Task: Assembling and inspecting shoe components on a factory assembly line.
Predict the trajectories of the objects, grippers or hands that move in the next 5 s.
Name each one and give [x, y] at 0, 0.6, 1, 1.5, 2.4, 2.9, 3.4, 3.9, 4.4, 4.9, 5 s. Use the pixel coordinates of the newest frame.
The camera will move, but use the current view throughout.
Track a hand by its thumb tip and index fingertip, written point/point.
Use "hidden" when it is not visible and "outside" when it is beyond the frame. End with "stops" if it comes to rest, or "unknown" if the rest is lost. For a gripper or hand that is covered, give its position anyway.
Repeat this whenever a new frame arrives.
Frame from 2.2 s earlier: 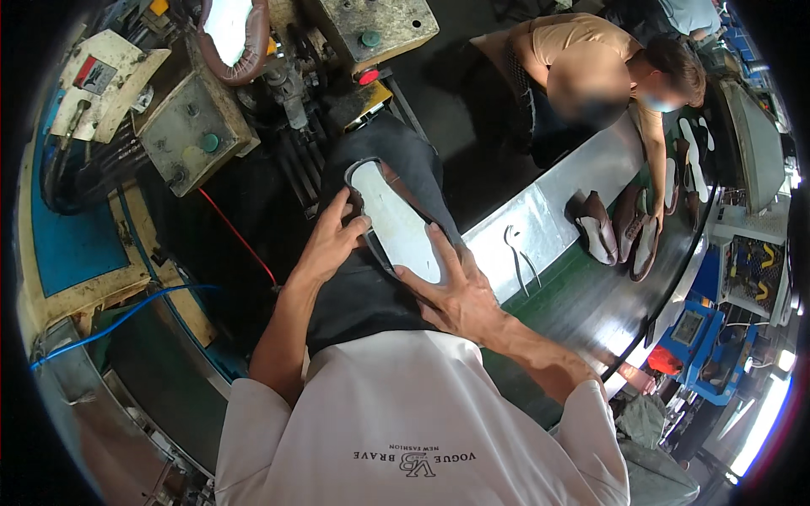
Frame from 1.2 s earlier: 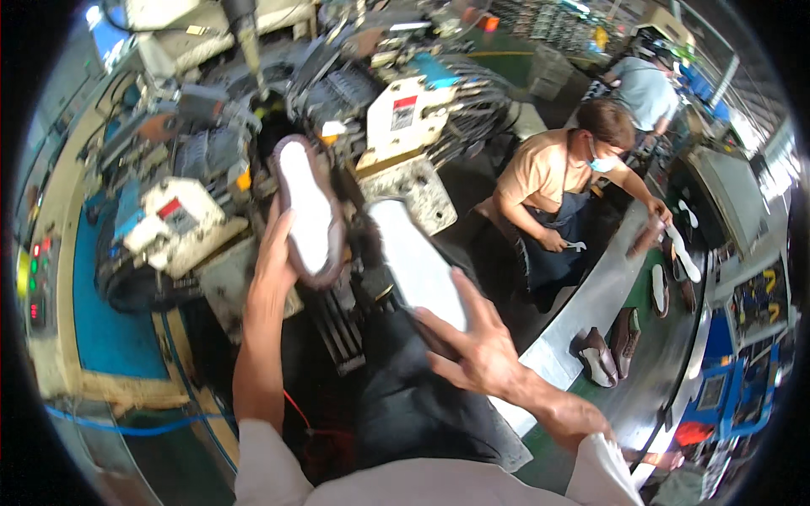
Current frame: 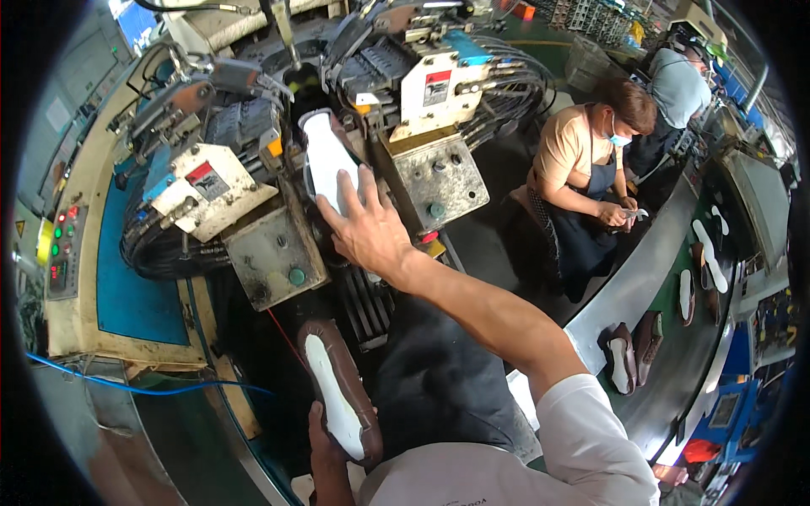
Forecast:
brown leather shoe with white insole: [332, 164] [311, 107] [310, 99] [319, 124] stops
brown leather shoe with white insole: [338, 392] [358, 350] [358, 313] [415, 353] [408, 372] [419, 399] [462, 390] [477, 375] [489, 378] [477, 379] [472, 382]
metal lasting pliers: [551, 390] [551, 390] [551, 390] [551, 390] [551, 390] [551, 390] [550, 387] [538, 390] [486, 375] [484, 387] [478, 392]
left hand: [310, 400]/[346, 388] [336, 355]/[348, 344] [345, 336]/[346, 307] [405, 382]/[390, 327] [410, 388]/[385, 343] [396, 424]/[392, 388] [456, 370]/[455, 343] [445, 340]/[438, 334] [455, 371]/[460, 340] [464, 363]/[460, 342] [466, 357]/[460, 347]
right hand: [342, 229]/[325, 195] [306, 159]/[297, 117] [305, 150]/[298, 115] [426, 296]/[419, 273] [438, 377]/[422, 365] [448, 423]/[433, 370] [539, 387]/[555, 369] [544, 385]/[528, 381] [499, 395]/[504, 381] [486, 402]/[492, 408] [485, 407]/[491, 408]

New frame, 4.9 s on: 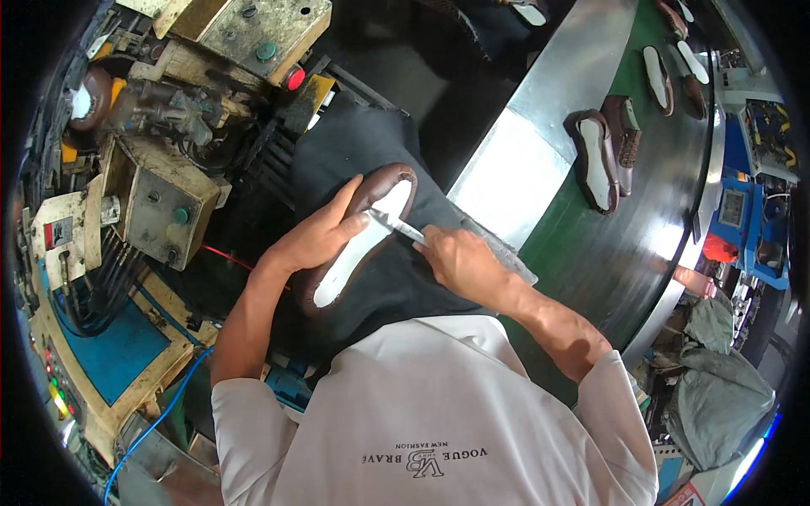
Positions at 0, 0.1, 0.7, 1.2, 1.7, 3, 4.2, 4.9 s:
brown leather shoe with white insole: [89, 100] [89, 100] [89, 100] [89, 100] [89, 100] [301, 194] [322, 250] [248, 318]
brown leather shoe with white insole: [361, 238] [358, 241] [361, 244] [286, 296] [238, 394] [238, 418] stops
metal lasting pliers: [408, 230] [405, 239] [428, 215] [424, 209] [436, 205] [415, 174] [422, 223] [396, 224]
left hand: [364, 212]/[360, 184] [367, 201]/[366, 188] [362, 259]/[358, 201] [279, 294]/[281, 267] [255, 404]/[230, 403] [315, 180]/[295, 144] [347, 273]/[332, 220] [316, 326]/[292, 260]
right hand: [420, 249]/[434, 252] [424, 253]/[435, 252] [401, 240]/[417, 241] [429, 212]/[433, 224] [436, 190]/[440, 202] [439, 194]/[437, 166] [450, 228]/[459, 208] [443, 228]/[437, 209]

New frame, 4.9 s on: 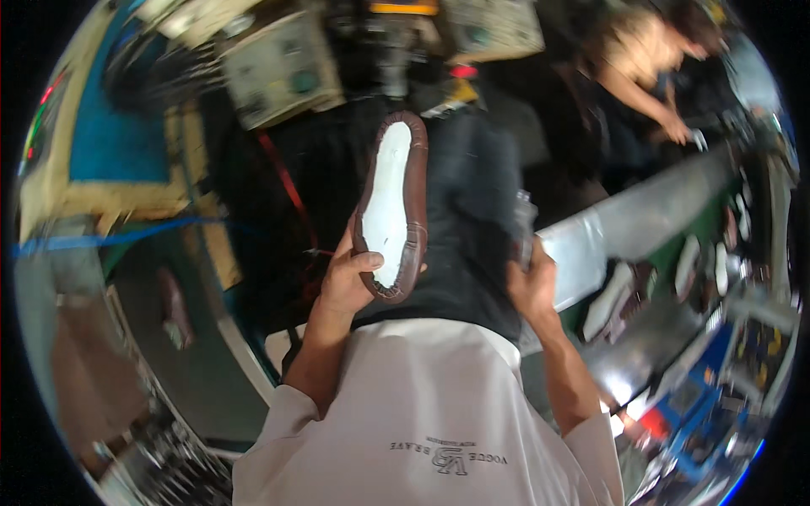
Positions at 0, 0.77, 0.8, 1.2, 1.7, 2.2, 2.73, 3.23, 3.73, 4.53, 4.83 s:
brown leather shoe with white insole: [391, 205] [168, 265] [165, 258] hidden hidden hidden [163, 253] stops
brown leather shoe with white insole: [609, 301] [609, 301] [609, 301] [609, 301] [601, 298] [622, 265] [513, 229] [521, 224] [526, 230] outside outside
metal lasting pliers: [524, 230] [574, 250] [576, 252] [579, 274] stops
left hand: [380, 267]/[389, 199] [201, 294]/[186, 274] [194, 289]/[183, 273] [196, 246]/[189, 241] [320, 178]/[323, 164] [618, 203]/[628, 186] [483, 155]/[492, 143] [490, 154]/[506, 147] [509, 175]/[502, 157] [434, 109]/[427, 106] [417, 147]/[407, 134]
right hand: [513, 263]/[518, 246] [571, 242]/[570, 244] [572, 244]/[571, 246] [561, 277]/[573, 283] [585, 308]/[593, 316] [576, 281]/[586, 272] [500, 181]/[512, 155] [533, 188]/[524, 170] [517, 205]/[530, 184] [429, 19]/outside [384, 14]/outside

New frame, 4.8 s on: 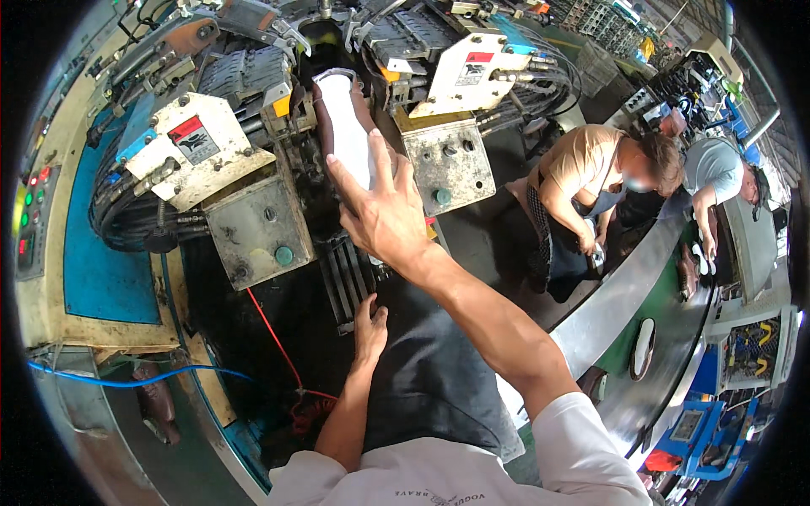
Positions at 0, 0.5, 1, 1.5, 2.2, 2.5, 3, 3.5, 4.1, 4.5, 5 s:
brown leather shoe with white insole: [346, 137] [345, 111] [328, 66] [360, 74] [349, 92] stops
brown leather shoe with white insole: [592, 382] [592, 382] hidden hidden [578, 405] [578, 413] [522, 364] [454, 390] [458, 391] [454, 387] [466, 392]
left hand: [387, 308]/[376, 294] [413, 321]/[408, 301] [422, 318]/[422, 299] [415, 325]/[415, 321] [425, 330]/[433, 325] [462, 360]/[470, 349] [520, 369]/[511, 347] [437, 351]/[434, 316] [449, 348]/[448, 322] [435, 351]/[442, 322] [450, 350]/[461, 324]
right hand: [352, 211]/[333, 158] [343, 177]/[332, 132] [311, 105]/[310, 66] [324, 163]/[323, 124] [562, 413]/[579, 417] [581, 405]/[576, 404] [524, 376]/[523, 355] [476, 391]/[467, 375] [445, 371]/[460, 329] [473, 373]/[466, 329] [451, 375]/[466, 319]

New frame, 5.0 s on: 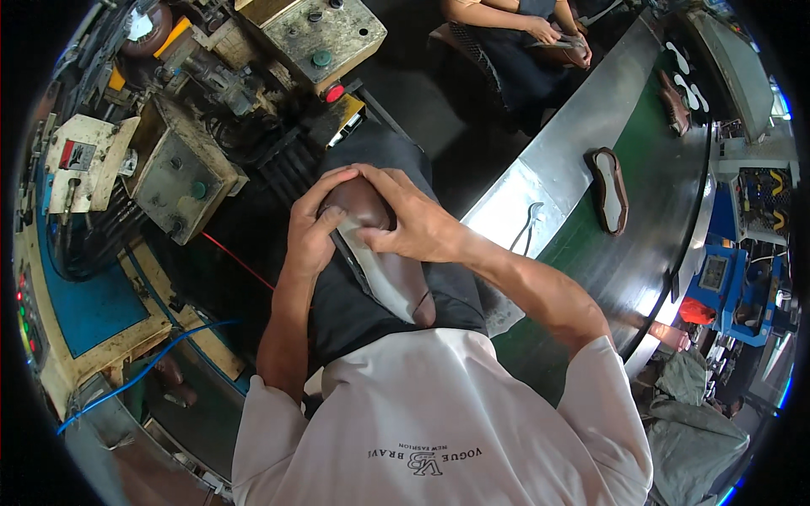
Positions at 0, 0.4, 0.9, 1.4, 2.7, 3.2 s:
brown leather shoe with white insole: [146, 29] [146, 29] [146, 29] [146, 29] [150, 135] [199, 311]
brown leather shoe with white insole: [381, 253] [404, 248] [411, 251] [408, 226] [192, 37] [186, 53]
left hand: [346, 206]/[356, 173] [350, 186]/[371, 165] [390, 208]/[382, 187] [401, 273]/[398, 240] [148, 157]/[168, 130] [191, 326]/[226, 278]
right hand: [360, 237]/[361, 164] [386, 208]/[387, 165] [396, 208]/[407, 169] [429, 313]/[408, 267] [235, 112]/[194, 75] [214, 117]/[185, 84]

